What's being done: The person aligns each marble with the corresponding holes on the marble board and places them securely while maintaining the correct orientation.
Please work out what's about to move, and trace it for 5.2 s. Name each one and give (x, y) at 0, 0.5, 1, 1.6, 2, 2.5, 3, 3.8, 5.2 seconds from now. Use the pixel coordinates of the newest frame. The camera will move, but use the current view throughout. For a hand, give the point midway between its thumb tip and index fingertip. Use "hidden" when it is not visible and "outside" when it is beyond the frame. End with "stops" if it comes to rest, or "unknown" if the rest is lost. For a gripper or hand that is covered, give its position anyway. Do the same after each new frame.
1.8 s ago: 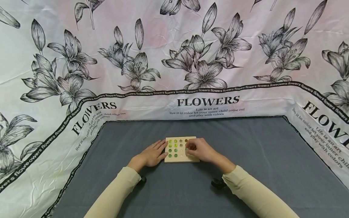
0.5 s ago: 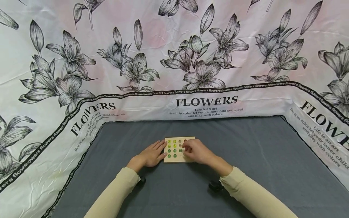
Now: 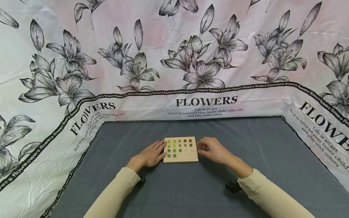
green glass marble: hidden (206, 156) (206, 155) (205, 153) (199, 153) (190, 153) (184, 153) (181, 155) (180, 155)
right hand: (200, 149) (207, 154) (208, 157) (207, 154) (200, 154) (192, 154) (186, 154) (183, 155) (206, 151)

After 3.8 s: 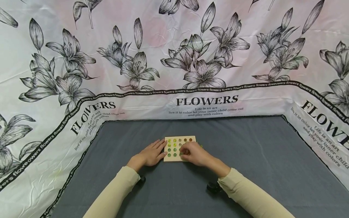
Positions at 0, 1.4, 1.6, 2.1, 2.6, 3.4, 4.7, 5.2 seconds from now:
green glass marble: (204, 151) (204, 151) (204, 151) (203, 150) (203, 149) (195, 149) (187, 148) (186, 149)
right hand: (183, 155) (206, 150) (206, 150) (205, 150) (205, 150) (197, 149) (189, 149) (189, 149)

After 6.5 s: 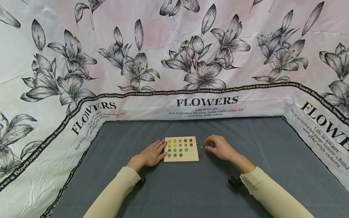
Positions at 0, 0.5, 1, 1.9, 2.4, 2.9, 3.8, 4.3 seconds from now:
dark green glass marble: (198, 144) (198, 144) (199, 143) (200, 143) (198, 147) (193, 152) (186, 155) (186, 155)
right hand: (207, 145) (204, 142) (201, 142) (202, 144) (200, 148) (194, 152) (190, 153) (202, 151)

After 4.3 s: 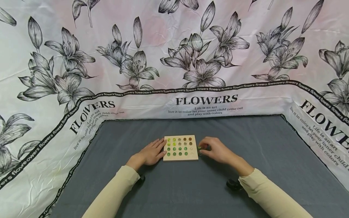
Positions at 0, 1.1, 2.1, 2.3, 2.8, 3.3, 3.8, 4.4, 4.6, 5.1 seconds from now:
lime green glass marble: (199, 147) (199, 147) (194, 147) (192, 147) stops
right hand: (201, 149) (201, 147) (195, 147) (194, 147) (195, 147) (202, 148) (203, 152) stops

